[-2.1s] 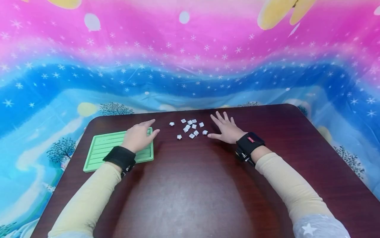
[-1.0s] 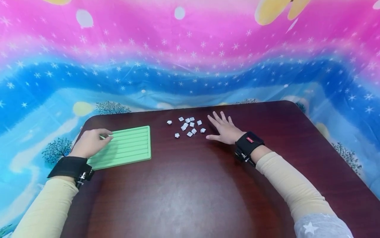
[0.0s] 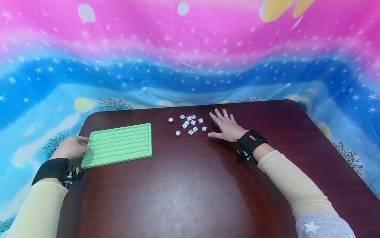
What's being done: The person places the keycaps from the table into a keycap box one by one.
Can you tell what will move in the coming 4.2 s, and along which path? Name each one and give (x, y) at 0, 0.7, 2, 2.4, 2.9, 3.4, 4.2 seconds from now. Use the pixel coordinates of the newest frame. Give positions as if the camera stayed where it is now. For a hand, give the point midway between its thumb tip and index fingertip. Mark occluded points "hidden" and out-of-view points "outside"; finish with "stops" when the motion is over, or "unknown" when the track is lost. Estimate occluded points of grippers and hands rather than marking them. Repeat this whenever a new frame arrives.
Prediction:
green slotted keycap tray: (119, 145) (119, 145) (132, 154) (136, 156) (140, 157) (145, 158) (150, 159)
left hand: (90, 145) (88, 148) (101, 155) (105, 157) (110, 158) (115, 158) (120, 158)

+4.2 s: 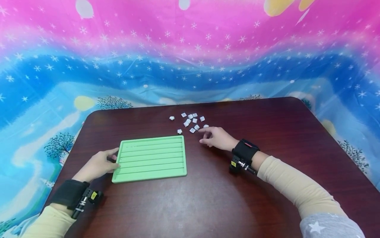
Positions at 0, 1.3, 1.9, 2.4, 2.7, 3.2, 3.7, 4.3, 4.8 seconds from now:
green slotted keycap tray: (151, 158) (160, 158) (168, 158) (177, 158) (183, 158) (193, 157) (200, 155) (203, 154) (203, 153)
left hand: (121, 158) (130, 158) (138, 157) (146, 158) (152, 157) (161, 156) (167, 153) (171, 151) (171, 150)
right hand: (202, 137) (194, 150) (201, 150) (210, 150) (216, 150) (225, 149) (231, 147) (233, 146) (233, 145)

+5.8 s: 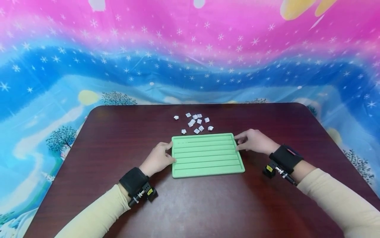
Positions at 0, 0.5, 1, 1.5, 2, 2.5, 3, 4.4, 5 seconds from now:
white keycap: (210, 128) (210, 128) (210, 128) (209, 127) (209, 127) (211, 126) (213, 126) (199, 137) (191, 144)
right hand: (237, 143) (222, 122) (212, 126) (210, 129) (209, 128) (212, 127) (213, 128) (200, 139) (192, 146)

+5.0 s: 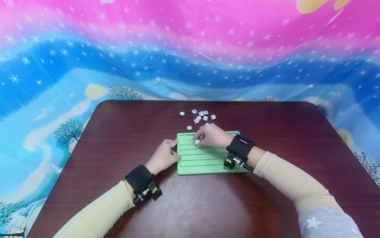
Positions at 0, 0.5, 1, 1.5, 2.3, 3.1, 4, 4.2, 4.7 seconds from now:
white keycap: (197, 141) (189, 144) (183, 145) stops
right hand: (198, 144) (190, 147) (183, 147) (183, 147) (183, 147) (186, 141) (204, 125) (206, 126) (207, 127)

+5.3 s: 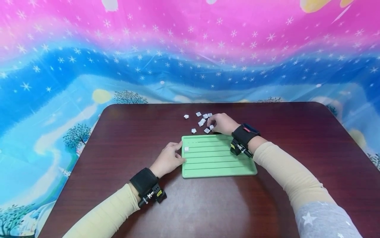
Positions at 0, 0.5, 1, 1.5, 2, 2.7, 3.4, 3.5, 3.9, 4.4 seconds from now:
white keycap: (211, 127) (211, 128) (210, 130) (207, 137) (202, 143) (195, 148) (192, 148) stops
right hand: (212, 129) (212, 129) (211, 132) (208, 139) (203, 145) (195, 151) stops

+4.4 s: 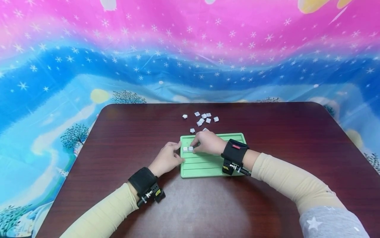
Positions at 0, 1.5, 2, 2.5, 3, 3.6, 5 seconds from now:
right hand: (194, 150) (197, 132) (213, 116) (216, 119) (216, 120) (217, 120) (217, 126)

